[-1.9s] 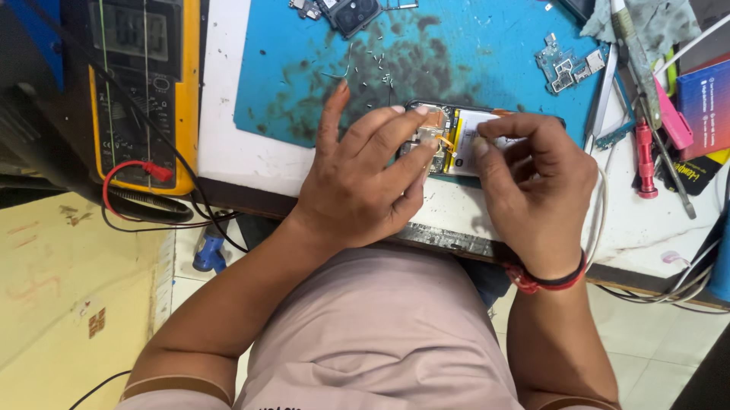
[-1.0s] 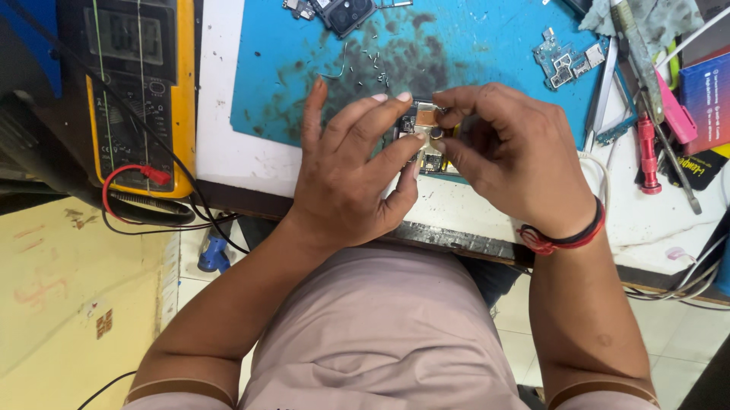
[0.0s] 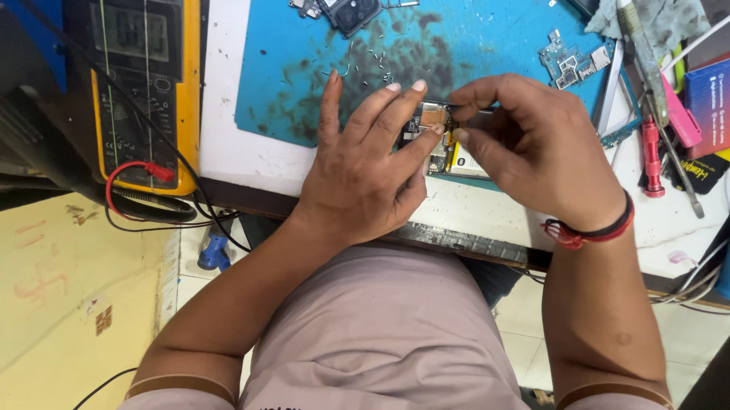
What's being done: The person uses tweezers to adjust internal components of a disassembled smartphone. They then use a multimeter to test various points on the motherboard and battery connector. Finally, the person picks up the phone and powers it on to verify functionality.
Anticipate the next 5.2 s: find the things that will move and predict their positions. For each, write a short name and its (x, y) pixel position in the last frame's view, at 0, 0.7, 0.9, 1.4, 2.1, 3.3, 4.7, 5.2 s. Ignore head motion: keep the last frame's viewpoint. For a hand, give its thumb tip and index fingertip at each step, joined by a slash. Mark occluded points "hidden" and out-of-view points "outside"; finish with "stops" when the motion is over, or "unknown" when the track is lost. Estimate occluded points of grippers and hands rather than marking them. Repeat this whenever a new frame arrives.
opened smartphone: (468, 145) (467, 138) (469, 138) (472, 140) (486, 146) stops
metal tweezers: (608, 91) (608, 91) (608, 91) (608, 91) (621, 74) hidden hidden (610, 65)
left hand: (423, 164)/(432, 133) (419, 163)/(436, 116) (413, 159)/(425, 125) (420, 159)/(440, 118) stops
right hand: (463, 132)/(459, 100) (463, 137)/(466, 105) (454, 137)/(458, 101) (475, 128)/(476, 108) (604, 114)/(647, 98) outside/(699, 73) (718, 56)/(704, 60) (547, 66)/(553, 61)

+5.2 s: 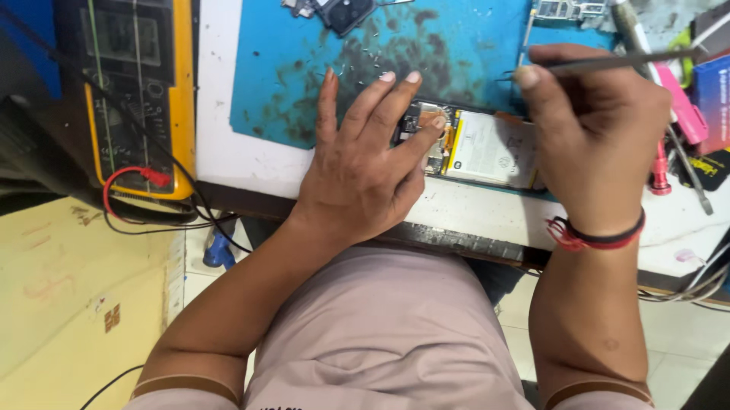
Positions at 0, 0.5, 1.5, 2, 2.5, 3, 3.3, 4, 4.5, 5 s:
metal tweezers: (605, 64) (623, 128) (580, 141) (547, 182) (544, 186) (546, 187) (553, 188) (455, 140) (456, 143) (451, 157)
black motherboard cover: (344, 13) (344, 13) (344, 13) (344, 13) (344, 13) (344, 13) (344, 13) (335, 14) (379, 65) (420, 141)
left hand: (420, 161)/(435, 123) (421, 160)/(436, 125) (417, 167)/(437, 129) (431, 201)/(420, 184) (437, 207)/(430, 177) (430, 202)/(430, 174) (429, 202)/(432, 167) (350, 36)/outside (380, 116)/(326, 31) (404, 184)/(407, 77)
right hand: (542, 65)/(548, 60) (577, 116)/(582, 102) (516, 137)/(526, 126) (498, 171)/(510, 164) (496, 171)/(508, 166) (498, 172)/(509, 166) (507, 173)/(515, 171) (452, 143)/(455, 108) (454, 151)/(454, 125) (455, 159)/(454, 149)

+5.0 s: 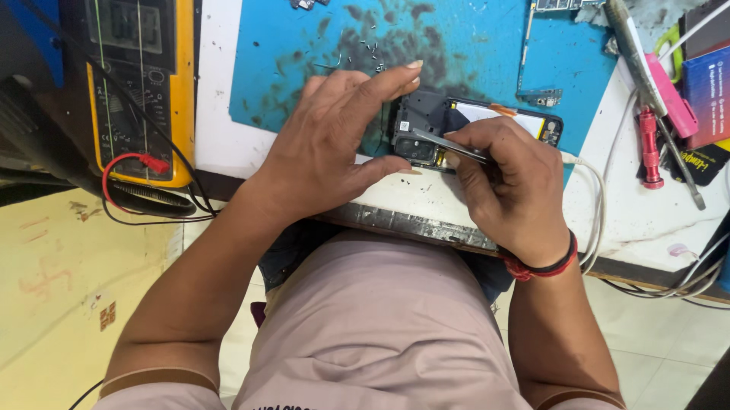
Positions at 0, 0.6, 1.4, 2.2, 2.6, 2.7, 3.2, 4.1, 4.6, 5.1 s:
metal tweezers: (456, 147) (467, 144) (498, 128) (468, 121) (454, 118) (434, 159) (408, 166) (401, 173) (404, 162) (418, 172)
left hand: (407, 176)/(413, 65) (412, 175)/(427, 71) (411, 180)/(427, 81) (407, 187)/(403, 144) (405, 193)/(398, 158) (405, 195)/(396, 161) (407, 194)/(382, 180) (404, 185)/(410, 140) (407, 184)/(414, 139) (411, 181)/(414, 140)
right hand: (458, 152)/(458, 141) (459, 148)/(468, 137) (485, 137)/(499, 124) (421, 156)/(472, 126) (428, 163)/(461, 120) (424, 169)/(434, 125) (424, 171)/(424, 124) (421, 183)/(428, 143) (422, 170)/(428, 112) (435, 173)/(439, 126)

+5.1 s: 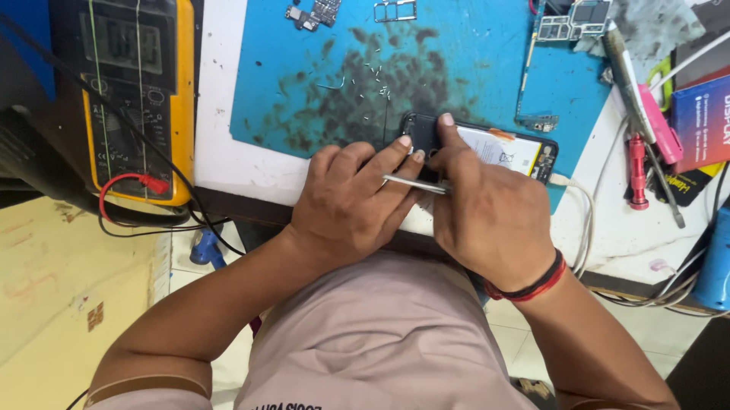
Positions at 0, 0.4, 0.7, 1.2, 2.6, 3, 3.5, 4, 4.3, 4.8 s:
opened smartphone: (477, 154) (476, 157) (457, 160) stops
metal tweezers: (420, 184) (553, 176) (642, 170) (578, 187) (643, 15) (579, 4) (649, 107) (664, 146) (672, 167) (633, 160)
black motherboard cover: (427, 141) (430, 145) (408, 152) stops
long L-shaped circuit board: (566, 25) (566, 25) (566, 25) (566, 25) (615, 40) (626, 41) (644, 43) (671, 46) stops
blue and red display box: (701, 121) (701, 121) (701, 121) (701, 121) (701, 121) (701, 121) (701, 121) (701, 121) (729, 100) outside
stained grey cloth: (648, 32) (648, 32) (648, 32) (648, 32) hidden hidden (664, 25) hidden hidden hidden
left hand: (412, 192)/(416, 153) (416, 197)/(420, 158) (422, 204)/(422, 155) (415, 145)/(393, 65) (424, 201)/(401, 86) (429, 204)/(411, 87) (416, 198)/(416, 98) (418, 198)/(419, 103) stops
right hand: (436, 185)/(440, 141) (503, 169)/(514, 152) (597, 153)/(609, 149) (543, 168)/(560, 157) (654, 68)/(642, 39) (593, 30)/(593, 4) (638, 32)/(652, 17) (665, 139)/(652, 151) (645, 176)/(672, 162) (598, 162)/(625, 155)

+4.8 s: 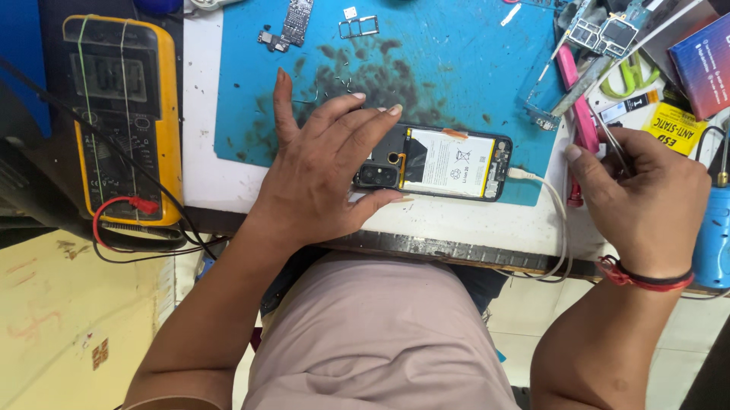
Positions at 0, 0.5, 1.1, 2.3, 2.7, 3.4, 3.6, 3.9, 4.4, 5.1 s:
metal tweezers: (614, 146) (663, 127) (670, 91) (514, 53) stops
red precision screwdriver: (575, 182) (575, 182) (575, 182) (575, 182) (607, 148) (687, 135) (715, 130) (708, 147) (694, 185) (628, 193)
small black speaker cover: hidden hidden hidden hidden hidden hidden (638, 146) (665, 133) (635, 103) (571, 146)
left hand: (406, 203)/(396, 110) (405, 203)/(395, 109) (409, 201)/(387, 108) (377, 331)/(376, 308) outside (470, 274)/(468, 236) (602, 209)/(609, 125) (675, 157)/(651, 147) (686, 112)/(673, 90) (542, 145)/(540, 89)
right hand: (580, 150)/(607, 142) (634, 145)/(647, 132) (666, 131)/(662, 103) (533, 152)/(543, 153) (604, 169)/(618, 169) unknown

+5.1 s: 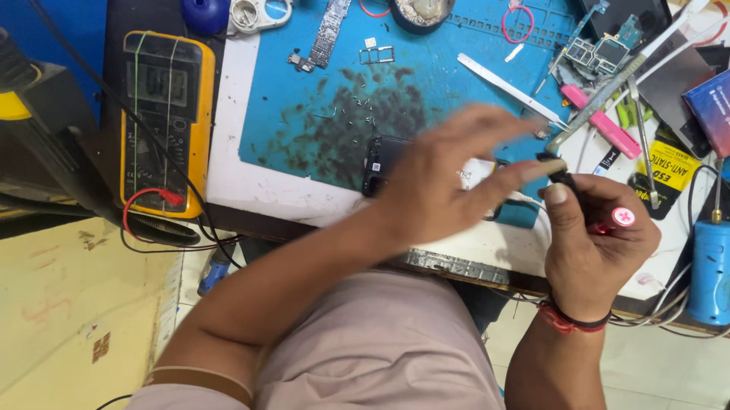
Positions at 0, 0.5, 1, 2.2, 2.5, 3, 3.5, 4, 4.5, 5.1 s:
opened smartphone: (422, 171) (422, 171) (422, 171) (433, 175) stops
red precision screwdriver: (611, 221) (600, 224) (588, 232) (588, 208) (547, 185) (551, 181) (540, 187) (529, 199) (485, 219) (589, 150)
small black speaker cover: (559, 174) (547, 177) (530, 183) (516, 215) (500, 194) (494, 193) (492, 189) (492, 187) stops
right hand: (553, 190)/(566, 185) (551, 190)/(561, 189) (538, 195)/(545, 185) (533, 210)/(542, 193) (509, 193)/(505, 164) (501, 185)/(504, 167) (501, 184)/(497, 159) (501, 189)/(500, 167) (498, 203)/(494, 165) (559, 150)/(586, 132)

